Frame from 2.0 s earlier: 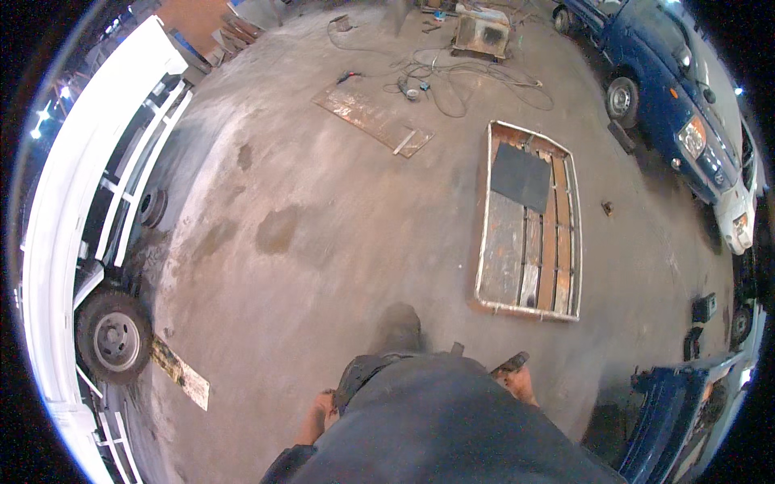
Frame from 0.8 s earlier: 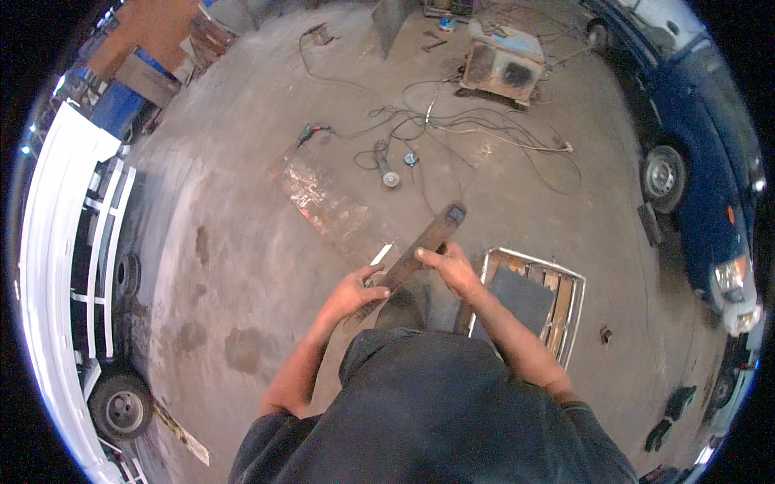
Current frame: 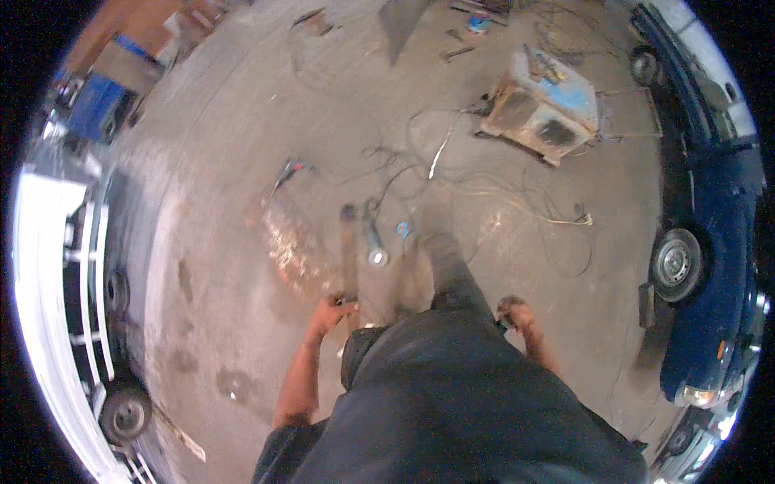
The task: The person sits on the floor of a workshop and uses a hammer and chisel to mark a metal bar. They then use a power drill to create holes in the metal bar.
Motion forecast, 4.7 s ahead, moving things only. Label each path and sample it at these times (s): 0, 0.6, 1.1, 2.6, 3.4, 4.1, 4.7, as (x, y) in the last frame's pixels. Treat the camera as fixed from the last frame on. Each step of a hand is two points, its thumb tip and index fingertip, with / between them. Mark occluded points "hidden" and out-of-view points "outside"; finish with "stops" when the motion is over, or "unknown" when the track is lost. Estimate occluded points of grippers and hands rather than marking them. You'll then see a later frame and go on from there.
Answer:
long rusty flat metal bar: (350, 269) (318, 166) (327, 90) (382, 82) (417, 96) (363, 101) (304, 104)
steel ball-peen hammer: (458, 52) (458, 52) (458, 52) (457, 52) hidden hidden (286, 37)
left hand: (355, 304)/(349, 295) (344, 194)/(340, 207) (342, 98)/(336, 111) (409, 65)/(405, 74) (436, 78)/(442, 91) (375, 82)/(382, 95) (305, 90)/(316, 101)
right hand: (497, 305)/(497, 299) (497, 136)/(495, 137) (477, 89)/(476, 92) (438, 58)/(439, 62) (467, 39)/(469, 44) (375, 25)/(379, 29) (285, 43)/(285, 47)

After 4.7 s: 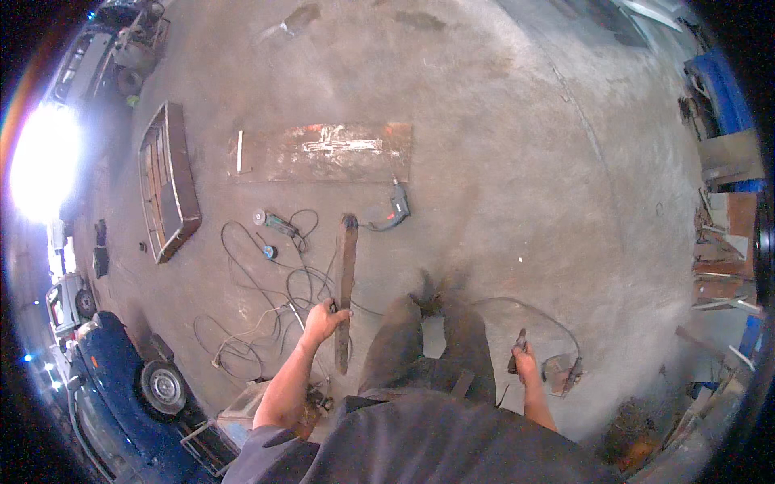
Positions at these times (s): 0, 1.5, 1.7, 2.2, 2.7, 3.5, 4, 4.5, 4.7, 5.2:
long rusty flat metal bar: (345, 294) (433, 177) (429, 181) (428, 190) (434, 192) (410, 184) (414, 182) (408, 184) stops
steel ball-peen hammer: (515, 361) (515, 169) (513, 170) (504, 170) (504, 170) (504, 170) (504, 170) (515, 171) (513, 170) (510, 187)
blue-grey corded power drill: (398, 204) (398, 204) (398, 204) (403, 202) (391, 207) (421, 214) (423, 208) (422, 197) stops
twist drill bit: hidden (391, 170) (391, 170) (392, 170) (369, 177) (412, 177) stops
left hand: (350, 312)/(338, 305) (427, 194)/(423, 194) (420, 187)/(417, 187) (403, 180)/(392, 183) (384, 186)/(373, 191) (426, 194)/(415, 195) (420, 190)/(415, 193) (391, 201)/(390, 199) (388, 206)/(386, 206) (389, 211)/(388, 208)
right hand: (510, 351)/(515, 344) (503, 188)/(507, 177) (503, 185)/(505, 176) (446, 164)/(440, 159) (463, 174)/(456, 170) (440, 181)/(435, 174) (440, 180)/(436, 170) (515, 175)/(512, 166) (515, 175)/(511, 167) (516, 189)/(513, 180)

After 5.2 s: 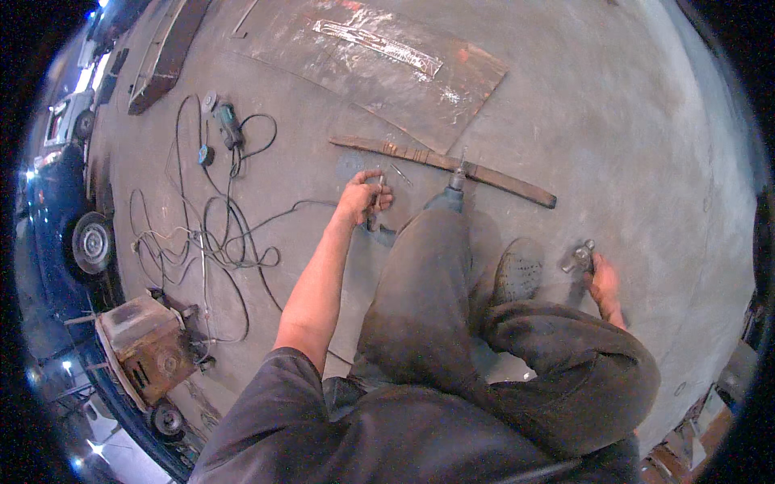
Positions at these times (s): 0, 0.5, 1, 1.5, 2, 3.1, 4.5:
steel ball-peen hammer: (589, 271) (709, 227) (568, 192) (534, 183) (517, 178) (520, 187) (534, 165)
small steel chisel punch: (380, 186) (398, 154) (440, 147) (456, 156) stops
left hand: (378, 184)/(380, 179) (392, 156)/(404, 149) (453, 156)/(451, 158) (460, 163)/(457, 159) (463, 172)/(462, 165) (461, 169)/(460, 163) (459, 167)/(458, 162)
right hand: (588, 271)/(593, 255) (705, 172)/(696, 160) (562, 190)/(567, 171) (519, 193)/(527, 175) (507, 186)/(516, 166) (507, 194)/(515, 180) (519, 179)/(528, 166)

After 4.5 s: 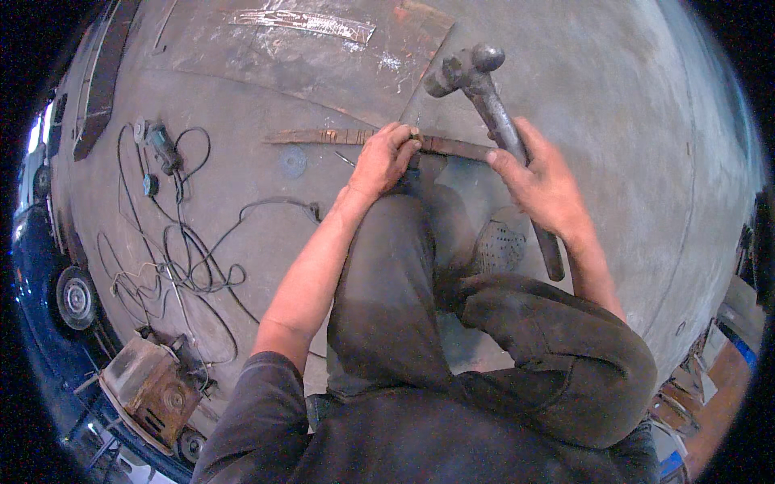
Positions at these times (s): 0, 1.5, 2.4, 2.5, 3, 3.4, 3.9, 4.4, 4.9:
steel ball-peen hammer: (511, 150) (503, 158) (514, 168) (523, 172) (554, 200) (548, 205) stops
small steel chisel punch: (415, 134) (415, 133) (405, 131) (373, 142) hidden hidden hidden hidden hidden
twist drill bit: hidden hidden (418, 124) (418, 124) (418, 124) (418, 124) (418, 124) (418, 103) (421, 101)
left hand: (418, 143)/(417, 137) (417, 142)/(416, 135) (400, 134)/(397, 130) (385, 147)/(380, 148) (417, 162)/(391, 150) (426, 161)/(409, 159) (406, 145)/(393, 150) (409, 112)/(397, 118) (401, 123)/(402, 121)
right hand: (492, 157)/(501, 136) (484, 167)/(492, 144) (497, 168)/(504, 152) (504, 170)/(514, 152) (547, 190)/(560, 184) (541, 196)/(555, 192) (540, 199)/(555, 194) (541, 200)/(556, 193) (540, 200)/(549, 195)

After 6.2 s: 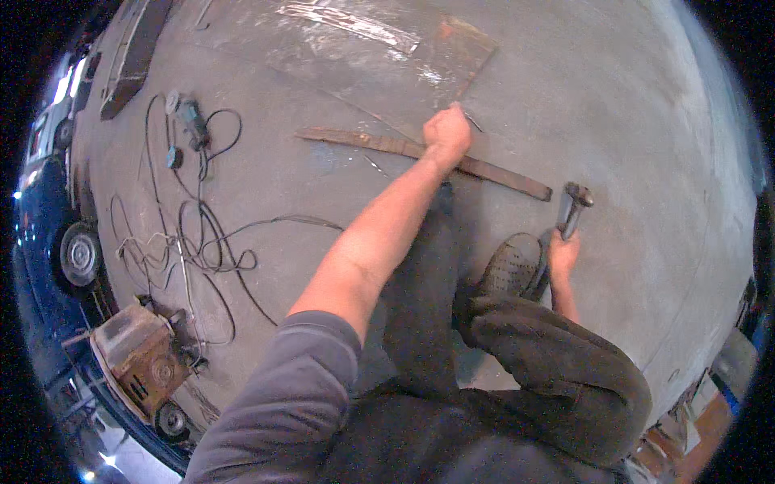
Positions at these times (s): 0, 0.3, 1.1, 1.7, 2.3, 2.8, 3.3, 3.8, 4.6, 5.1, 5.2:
steel ball-peen hammer: (564, 235) (563, 233) (572, 224) (567, 240) (536, 193) (545, 220) (528, 198) (565, 239) (539, 195) (531, 205) (535, 196)
small steel chisel punch: hidden hidden (280, 258) (450, 137) (462, 149) (442, 134) (463, 148) (418, 155) (453, 147) (460, 158) (456, 150)
left hand: (467, 122)/(466, 118) (472, 117)/(472, 115) (291, 261)/(288, 259) (454, 144)/(453, 135) (462, 158)/(463, 147) (443, 139)/(444, 135) (462, 157)/(458, 148) (425, 163)/(424, 159) (458, 158)/(454, 150) stops
right hand: (556, 232)/(572, 230) (551, 227)/(569, 225) (563, 223)/(578, 218) (559, 231)/(563, 230) (524, 191)/(535, 180) (532, 207)/(537, 198) (516, 196)/(521, 180) (553, 225)/(561, 220) (525, 193)/(529, 181) (514, 194)/(521, 184) (519, 191)/(524, 180)

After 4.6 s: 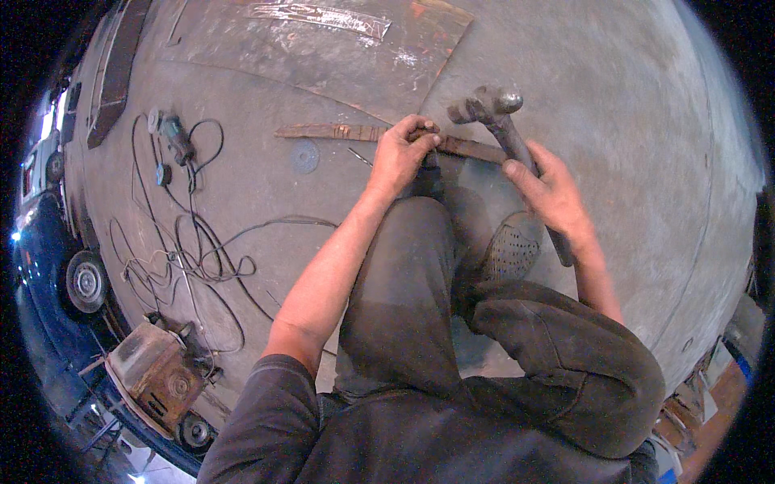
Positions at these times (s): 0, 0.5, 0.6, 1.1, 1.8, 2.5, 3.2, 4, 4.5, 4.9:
steel ball-peen hammer: (527, 167) (519, 178) (522, 168) (513, 172) (515, 180) (574, 214) stops
thin steel drill bit: (360, 156) (360, 156) (360, 156) (360, 156) (360, 156) (364, 163) (408, 102) (424, 119) (429, 119) (432, 120)
left hand: (436, 140)/(432, 131) (443, 143)/(439, 133) (438, 143)/(435, 131) (441, 143)/(439, 132) (421, 132)/(420, 121) (358, 165)/(352, 160) (415, 117)/(414, 112) (425, 116)/(427, 116) (433, 114)/(429, 116) (434, 115)/(433, 115)
right hand: (508, 167)/(512, 154) (496, 169)/(504, 157) (500, 166)/(506, 153) (490, 171)/(499, 154) (498, 176)/(507, 160) (575, 177)/(579, 159) (426, 150)/(437, 151) (418, 157)/(429, 154) (425, 155)/(433, 155) (430, 154)/(431, 153)

